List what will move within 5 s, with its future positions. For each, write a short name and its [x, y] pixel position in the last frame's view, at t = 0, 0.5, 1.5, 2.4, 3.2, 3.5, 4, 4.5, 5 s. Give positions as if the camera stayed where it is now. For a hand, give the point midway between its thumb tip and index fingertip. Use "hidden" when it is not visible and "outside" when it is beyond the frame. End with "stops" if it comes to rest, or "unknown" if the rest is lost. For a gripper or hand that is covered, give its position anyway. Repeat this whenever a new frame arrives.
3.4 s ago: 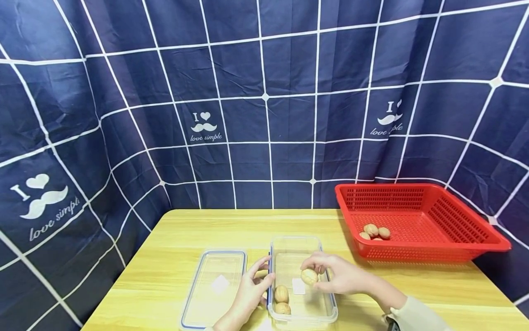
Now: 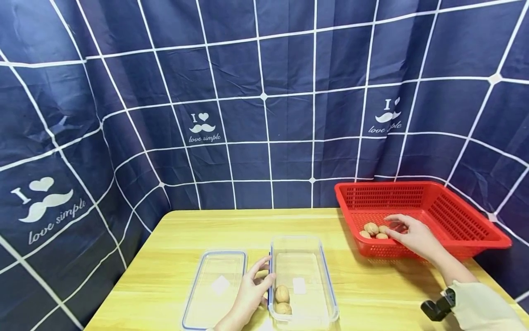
right hand: [394, 226] [395, 224] [376, 227] [351, 237] [326, 254] [317, 262] [305, 270] [294, 279] [292, 289]

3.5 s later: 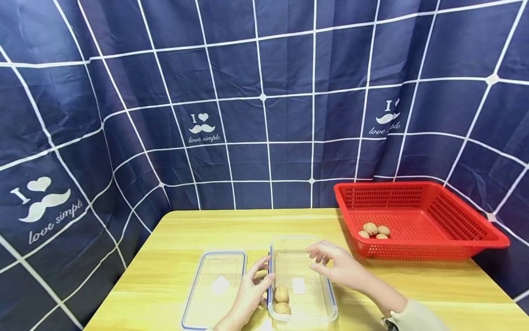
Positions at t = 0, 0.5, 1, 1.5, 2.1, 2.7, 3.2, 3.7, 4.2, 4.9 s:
walnut: [282, 294] [282, 294] [282, 294] [282, 294] [282, 295] [284, 296] [287, 287] [295, 271] [304, 256] [323, 240]
right hand: [316, 262] [303, 270] [292, 279] [291, 288] [289, 300] [292, 302] [295, 292] [301, 276] [310, 261] [330, 244]

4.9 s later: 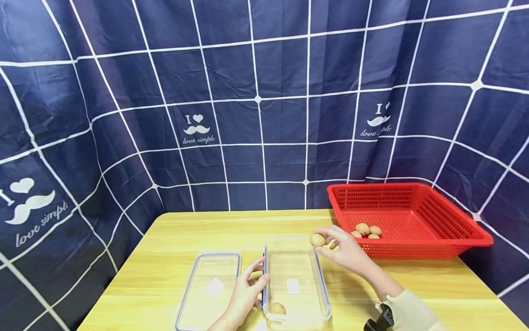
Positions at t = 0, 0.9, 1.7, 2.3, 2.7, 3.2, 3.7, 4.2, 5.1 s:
walnut: [317, 240] [349, 224] [367, 223] [363, 229] stops
right hand: [324, 243] [357, 226] [373, 225] [367, 225] [354, 230] [342, 232] [317, 253] [299, 277] [287, 305]

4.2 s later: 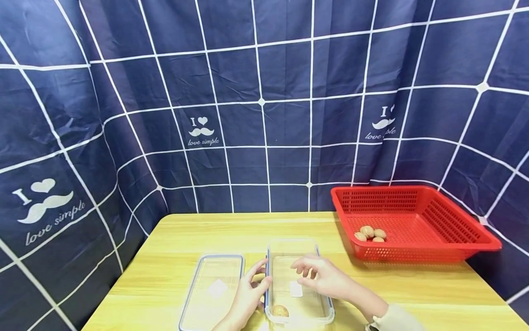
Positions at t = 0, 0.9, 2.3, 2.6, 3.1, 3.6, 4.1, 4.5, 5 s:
walnut: [280, 313] [280, 313] [284, 305] [286, 299] [290, 288] [299, 276] [313, 263] [327, 252] [344, 240]
right hand: [302, 278] [289, 306] [289, 312] [290, 307] [294, 296] [303, 281] [317, 266] [332, 254] [349, 242]

